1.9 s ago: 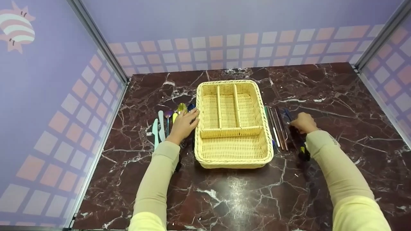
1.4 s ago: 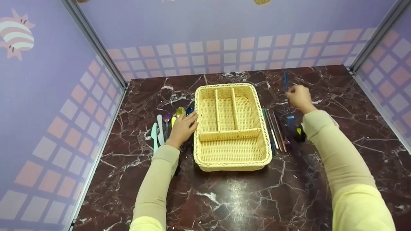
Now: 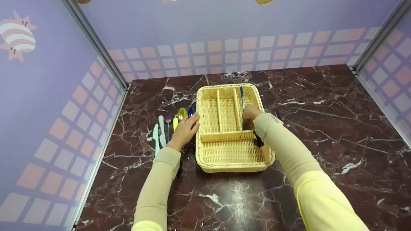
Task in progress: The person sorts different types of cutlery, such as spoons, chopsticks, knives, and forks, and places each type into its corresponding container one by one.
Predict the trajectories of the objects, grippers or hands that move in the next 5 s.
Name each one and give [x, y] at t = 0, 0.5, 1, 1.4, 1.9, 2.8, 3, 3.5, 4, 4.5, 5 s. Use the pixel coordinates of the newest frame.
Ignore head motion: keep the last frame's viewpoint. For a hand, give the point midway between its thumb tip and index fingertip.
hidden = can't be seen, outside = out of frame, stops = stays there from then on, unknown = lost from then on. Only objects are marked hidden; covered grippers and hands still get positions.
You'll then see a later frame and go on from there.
purple metal fork: [284, 130] [284, 130] [284, 130] [284, 130] [283, 128] [287, 123] [285, 109] [257, 93] [246, 104] [247, 108] [246, 107]

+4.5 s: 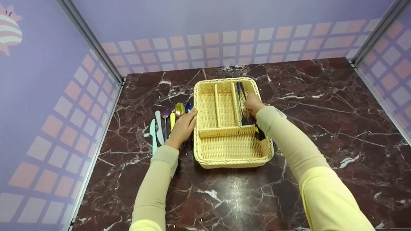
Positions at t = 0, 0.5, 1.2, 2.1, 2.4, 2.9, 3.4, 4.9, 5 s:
green-handled iridescent fork: [278, 132] [278, 132] [278, 132] [270, 123] [270, 121] [271, 99] [253, 96] [248, 104] [248, 105]
right hand: [246, 103] [242, 104] [273, 94] [267, 124] [267, 122] [266, 97] [250, 93] [246, 102] [247, 102]

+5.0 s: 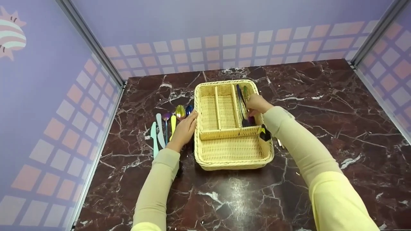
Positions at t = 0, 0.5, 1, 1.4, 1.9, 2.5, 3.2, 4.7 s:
pale gray plastic knife: [160, 130] [160, 130] [160, 130] [160, 130] [160, 126] [157, 126] [178, 105] [231, 110]
left hand: [195, 114] [195, 114] [185, 114] [156, 129] [158, 135] [157, 134] [176, 112] [227, 119]
right hand: [247, 104] [260, 106] [259, 111] stops

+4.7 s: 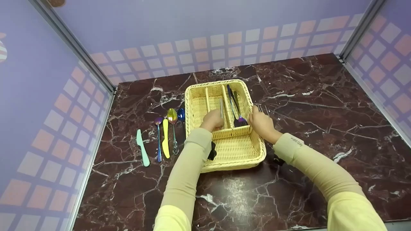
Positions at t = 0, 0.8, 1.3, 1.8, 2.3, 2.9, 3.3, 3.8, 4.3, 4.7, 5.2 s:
mint green plastic knife: [143, 148] [143, 148] [145, 149] [145, 146] [142, 147] [172, 113] [201, 100] [216, 106] [223, 111] [223, 110] [224, 114]
left hand: [219, 120] [191, 98] [141, 133] [144, 150] [141, 153] [173, 115] [200, 101] [213, 107] [221, 115] [220, 120] [217, 104]

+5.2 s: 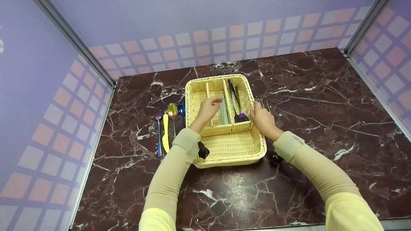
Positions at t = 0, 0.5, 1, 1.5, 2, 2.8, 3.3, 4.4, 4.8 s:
yellow plastic knife: [166, 133] [166, 133] [167, 132] [166, 134] [166, 129] [202, 106] [211, 103] [217, 103] [216, 109]
left hand: [218, 100] [169, 109] [165, 133] [165, 136] [164, 131] [195, 106] [206, 100] [215, 111] [205, 100]

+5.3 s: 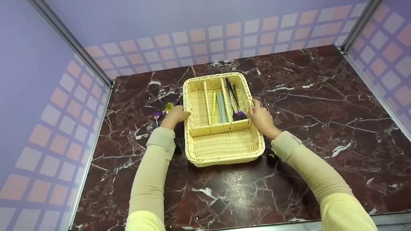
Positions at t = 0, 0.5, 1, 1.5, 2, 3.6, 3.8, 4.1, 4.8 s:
copper metal chopstick: [266, 103] [269, 110] [272, 118] [273, 113] [239, 108] hidden hidden hidden hidden
right hand: [248, 101] [249, 101] [272, 117] [271, 111] [237, 105] unknown

